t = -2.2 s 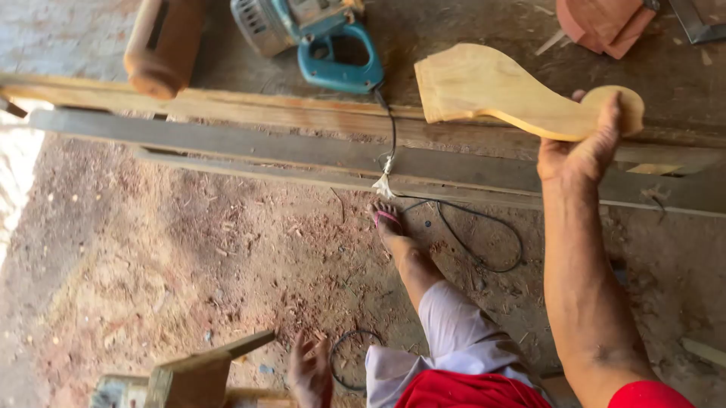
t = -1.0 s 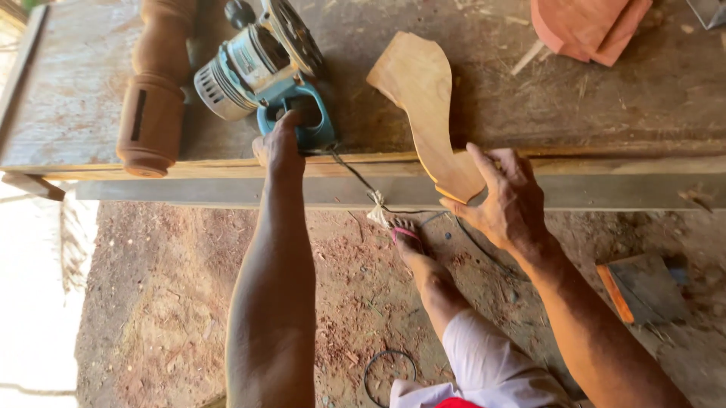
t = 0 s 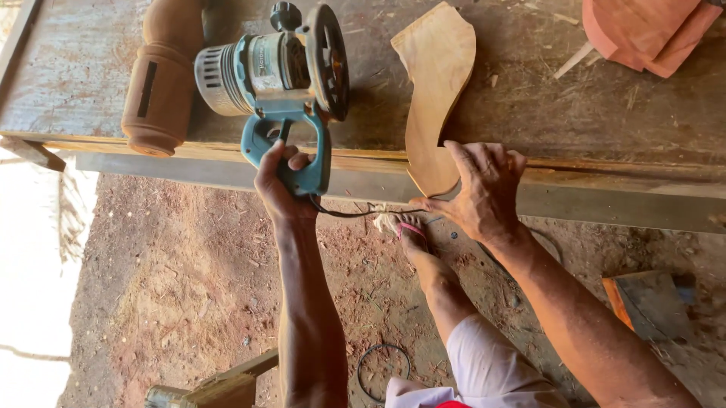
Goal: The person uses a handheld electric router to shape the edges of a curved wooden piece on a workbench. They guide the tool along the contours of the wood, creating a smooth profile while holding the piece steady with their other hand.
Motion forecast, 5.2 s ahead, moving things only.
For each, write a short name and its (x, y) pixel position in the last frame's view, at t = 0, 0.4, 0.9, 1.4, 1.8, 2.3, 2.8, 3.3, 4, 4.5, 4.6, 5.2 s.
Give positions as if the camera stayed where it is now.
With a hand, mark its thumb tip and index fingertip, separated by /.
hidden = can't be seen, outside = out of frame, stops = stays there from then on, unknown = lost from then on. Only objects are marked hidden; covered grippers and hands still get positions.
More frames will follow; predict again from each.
blue electric router: (272, 75) (289, 95) (315, 114) (339, 122) (341, 126) (334, 125) (324, 124) (313, 134) (303, 140) (309, 146) (312, 151) (299, 165)
curved pale wooden piece: (433, 96) (429, 94) (418, 88) (435, 50) (435, 50) (435, 50) (427, 78) (422, 94) (428, 99) stops
left hand: (275, 144)/(277, 152) (298, 178)/(285, 159) (332, 214)/(300, 173) (351, 216)/(333, 201) (356, 217)/(339, 208) (361, 213)/(333, 195) (348, 207)/(329, 178) (337, 217)/(323, 201) (329, 221)/(316, 198) (331, 219)/(320, 197) (331, 222)/(320, 200) (326, 235)/(313, 212)
right hand: (412, 209)/(447, 144) (426, 202)/(440, 122) (424, 122)/(458, 54) (429, 113)/(439, 41) (345, 136)/(330, 42) (348, 128)/(333, 49) unknown

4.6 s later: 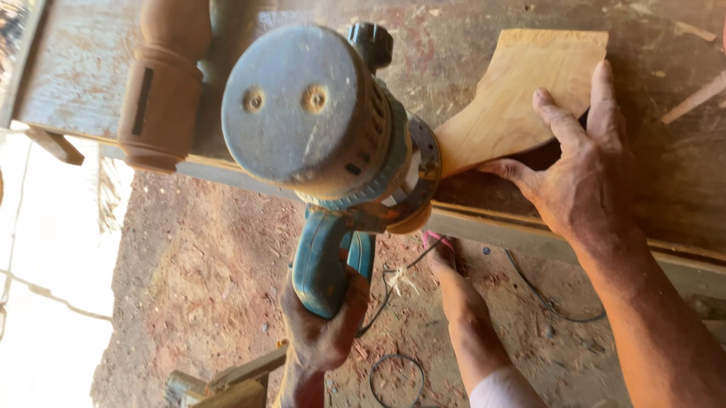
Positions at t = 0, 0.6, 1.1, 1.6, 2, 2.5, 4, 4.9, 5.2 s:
blue electric router: (340, 156) (326, 168) (325, 167) (318, 160) (321, 153) (327, 147) (389, 119) (414, 99) (427, 93)
curved pale wooden piece: (497, 122) (491, 123) (492, 127) (486, 118) (479, 120) (487, 119) (503, 110) (513, 102) (526, 101)
left hand: (355, 282)/(344, 251) (350, 296)/(335, 261) (346, 296)/(334, 262) (347, 291)/(331, 259) (351, 290)/(335, 254) (359, 286)/(344, 251) (391, 243)/(379, 203) (405, 225)/(395, 184) (422, 215)/(408, 179)
right hand: (491, 172)/(543, 103) (484, 175)/(540, 100) (481, 174)/(541, 100) (481, 167)/(537, 101) (486, 163)/(541, 97) (490, 156)/(543, 104) (500, 156)/(550, 102) (501, 156)/(556, 89) (504, 155)/(554, 93)

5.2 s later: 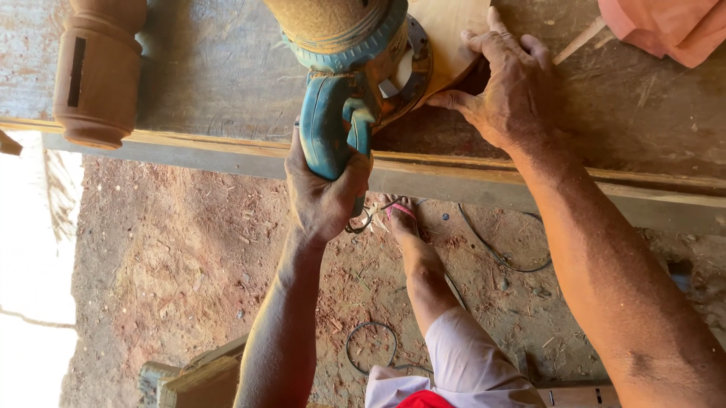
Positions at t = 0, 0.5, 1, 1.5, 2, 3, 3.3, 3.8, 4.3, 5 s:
blue electric router: (346, 40) (361, 38) (379, 35) (383, 37) (384, 39) (383, 27) (388, 16) (390, 9) outside (184, 66)
curved pale wooden piece: (445, 51) (455, 51) (465, 51) (465, 53) (464, 57) (451, 62) (450, 61) (448, 53) (410, 70) (398, 79)
left hand: (358, 156)/(342, 124) (368, 142)/(354, 115) (381, 129)/(367, 96) (382, 118)/(369, 87) (383, 111)/(371, 76) (391, 84)/(381, 41) (395, 74)/(387, 30) (395, 63)/(384, 21) (353, 46)/outside (236, 178)/(200, 129)
right hand: (435, 105)/(469, 43) (432, 105)/(485, 25) (425, 111)/(487, 14) (423, 106)/(490, 15) (423, 102)/(489, 11) (420, 101)/outside (414, 103)/outside (411, 103)/(490, 11) (407, 108)/(480, 16) (406, 113)/(458, 30)

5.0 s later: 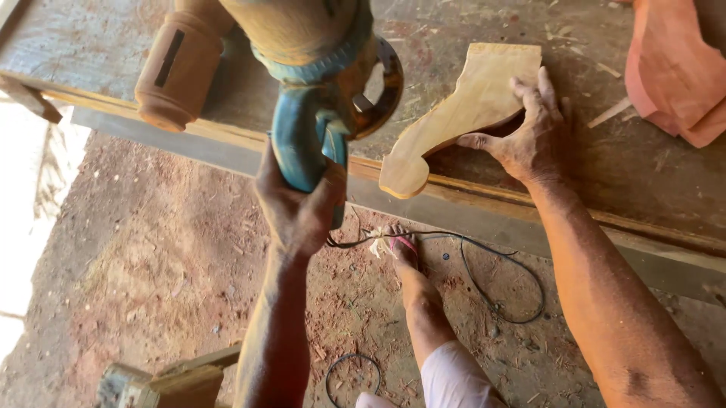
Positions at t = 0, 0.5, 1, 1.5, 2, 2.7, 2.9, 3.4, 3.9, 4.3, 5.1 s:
blue electric router: (318, 57) (413, 49) (434, 48) (448, 40) (455, 41) (457, 44) (456, 43) (455, 48) (449, 54) (442, 59) (421, 70)
curved pale wooden piece: (456, 113) (481, 100) (489, 102) (496, 102) (498, 105) (500, 103) (501, 101) (502, 100) (502, 96) (497, 96) (486, 100)
left hand: (329, 163)/(307, 114) (412, 155)/(401, 143) (431, 148)/(420, 136) (442, 141)/(432, 119) (443, 139)/(434, 115) (442, 145)/(431, 118) (441, 146)/(430, 118) (436, 153)/(430, 122) (432, 159)/(425, 128) (429, 167)/(422, 133) (415, 173)/(403, 145)
right hand: (460, 143)/(515, 83) (458, 149)/(519, 87) (461, 153)/(521, 89) (464, 148)/(532, 75) (471, 146)/(529, 75) (475, 144)/(528, 74) (477, 144)/(526, 74) (475, 143)/(525, 78) (474, 143)/(522, 77) (471, 144)/(506, 74) (470, 142)/(506, 76)

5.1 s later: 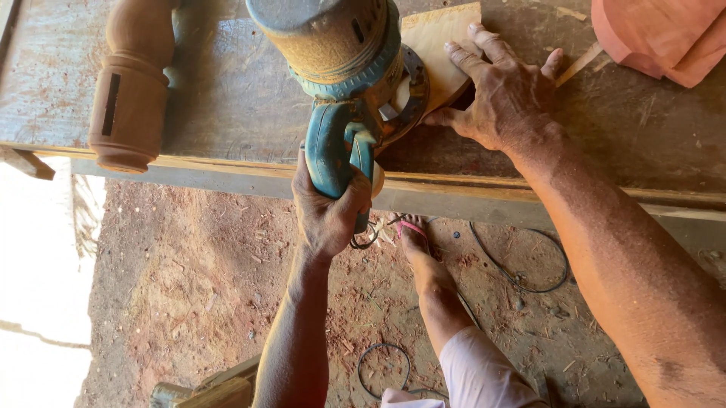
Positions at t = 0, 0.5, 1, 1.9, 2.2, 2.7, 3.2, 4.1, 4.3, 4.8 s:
blue electric router: (343, 65) (340, 68) (332, 74) (315, 90) (310, 100) (305, 110) (298, 119) (294, 134) (293, 140) (296, 144)
curved pale wooden piece: (437, 74) (436, 74) (431, 78) (419, 84) (418, 87) stops
left hand: (361, 174)/(344, 147) (357, 179)/(342, 146) (351, 186)/(337, 149) (338, 206)/(323, 166) (333, 214)/(320, 174) (330, 222)/(317, 183) (327, 237)/(310, 203) (321, 255)/(306, 218) (320, 260)/(307, 224) (322, 265)/(309, 232)

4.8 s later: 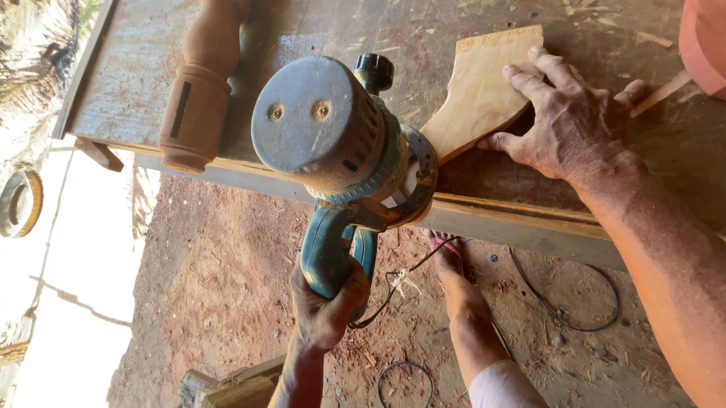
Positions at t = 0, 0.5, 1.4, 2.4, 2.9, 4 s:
blue electric router: (345, 156) (341, 159) (316, 124) (226, 235) (219, 230) (312, 70)
curved pale wooden piece: (467, 111) (468, 112) (464, 116) (447, 130) (465, 106) (456, 155)
left hand: (358, 278)/(348, 243) (355, 279)/(345, 242) (346, 241)/(328, 199) (263, 341)/(236, 300) (266, 338)/(242, 298) (344, 178)/(319, 133)
right hand: (485, 148)/(513, 70) (488, 146)/(514, 69) (482, 148)/(514, 72) (410, 185)/(418, 156) (495, 155)/(510, 86) (514, 235)/(536, 160)

